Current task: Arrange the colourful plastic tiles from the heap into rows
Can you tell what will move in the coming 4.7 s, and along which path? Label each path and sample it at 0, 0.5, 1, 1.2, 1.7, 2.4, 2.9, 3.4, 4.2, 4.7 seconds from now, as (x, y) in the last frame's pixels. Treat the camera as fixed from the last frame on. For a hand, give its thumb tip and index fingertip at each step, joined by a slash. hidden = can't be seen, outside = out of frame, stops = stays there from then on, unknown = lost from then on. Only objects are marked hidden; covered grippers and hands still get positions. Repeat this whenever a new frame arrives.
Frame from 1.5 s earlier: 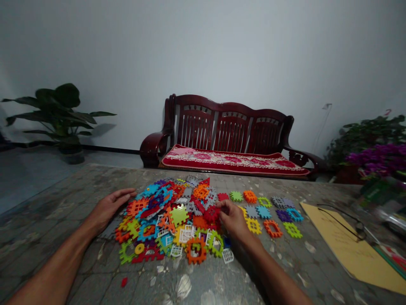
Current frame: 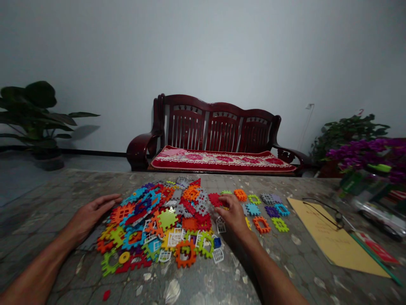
red lattice tile: (221, 202) (224, 203) (215, 210) stops
right hand: (218, 208)/(216, 200) (227, 206)/(223, 199) (230, 206)/(226, 196) (230, 213)/(225, 201) (230, 214)/(224, 200) (225, 215)/(222, 200) (223, 216)/(220, 204) (222, 217)/(220, 207) (208, 238)/(202, 223) (217, 220)/(208, 210)

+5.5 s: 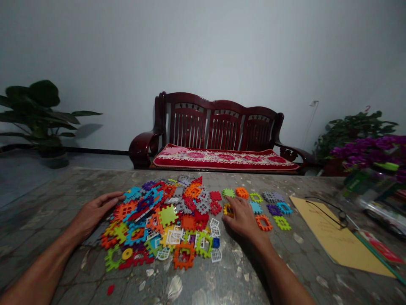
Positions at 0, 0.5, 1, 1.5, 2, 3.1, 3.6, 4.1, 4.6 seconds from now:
solid red tile: (201, 220) (201, 220) (201, 220) (201, 220) (201, 220) (199, 217) (201, 223) (202, 223) (222, 195)
right hand: (226, 216)/(225, 197) (233, 216)/(224, 201) (229, 218)/(214, 205) (225, 214)/(216, 210) (208, 219)/(205, 203) (203, 212)/(196, 212) (202, 215)/(198, 208) (199, 237)/(195, 215) (219, 205)/(216, 188)

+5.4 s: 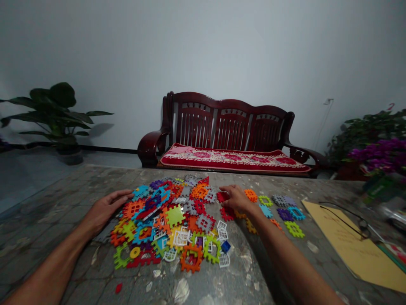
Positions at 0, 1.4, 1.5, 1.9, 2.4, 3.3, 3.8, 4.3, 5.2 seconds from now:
orange frame tile: (200, 191) (199, 192) (200, 192) (225, 194) (251, 197) (277, 218) (276, 225) (276, 226) hidden
right hand: (223, 204)/(220, 188) (207, 194)/(206, 194) (207, 193)/(206, 194) (229, 190)/(229, 187) (254, 200)/(250, 188) (280, 213)/(281, 214) (276, 221)/(278, 218) (278, 221)/(278, 222) (257, 226)/(259, 223)

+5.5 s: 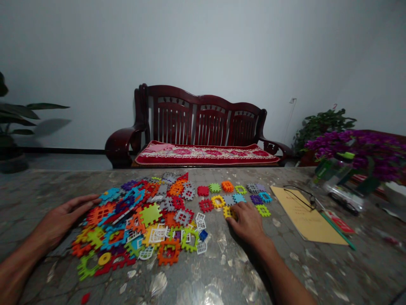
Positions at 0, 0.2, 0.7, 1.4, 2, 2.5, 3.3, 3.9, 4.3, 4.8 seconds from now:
orange frame tile: (169, 252) (169, 252) (169, 252) (169, 252) (167, 251) (201, 207) (213, 194) (204, 196) (204, 197) (205, 204)
lime green frame tile: (190, 240) (190, 240) (190, 240) (190, 240) (190, 240) (190, 240) (190, 240) (197, 235) (192, 221) (188, 211)
left hand: (99, 200)/(100, 200) (99, 201)/(100, 199) (100, 200)/(100, 199) (100, 201)/(101, 199) (98, 201)/(99, 199) (104, 205)/(110, 201) (162, 233)/(171, 214) (202, 247)/(207, 227) (197, 229)/(197, 215) (183, 211)/(186, 198)
right hand: (229, 216)/(231, 213) (232, 218)/(231, 214) (219, 218)/(214, 211) (191, 227)/(180, 217) (171, 247)/(167, 239) (198, 201)/(195, 201) (214, 187)/(213, 186) (203, 194)/(206, 188) (205, 196)/(208, 190) (207, 197)/(206, 194)

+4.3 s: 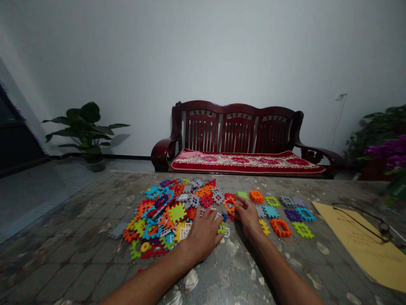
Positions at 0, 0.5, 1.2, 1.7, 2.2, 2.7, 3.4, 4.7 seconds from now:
orange frame tile: (232, 204) (232, 211) (233, 241) (232, 240) (278, 216) (280, 223) stops
lime green frame tile: (219, 226) (216, 216) stops
left hand: (225, 236)/(225, 221) (212, 214)/(215, 203) (141, 200)/(149, 198) (147, 197)/(151, 196) (143, 197)/(148, 197) stops
right hand: (233, 203)/(235, 197) (235, 204)/(233, 201) (236, 228)/(229, 224) (230, 247)/(229, 230) (270, 218)/(274, 203) (280, 222)/(285, 207) (277, 228)/(279, 216) (217, 226)/(214, 222)

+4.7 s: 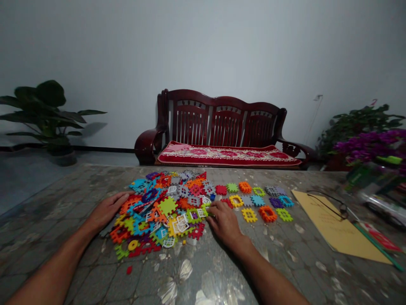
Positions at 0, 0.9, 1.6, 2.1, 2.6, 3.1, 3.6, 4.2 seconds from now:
lime green frame tile: (208, 208) (260, 186) (260, 190) stops
right hand: (209, 217)/(205, 214) (265, 190)/(259, 187) (266, 194)/(261, 191) (268, 195)/(262, 191) (259, 190)/(259, 186) (211, 199)/(205, 196) (198, 208)/(192, 203) (202, 203)/(196, 201)

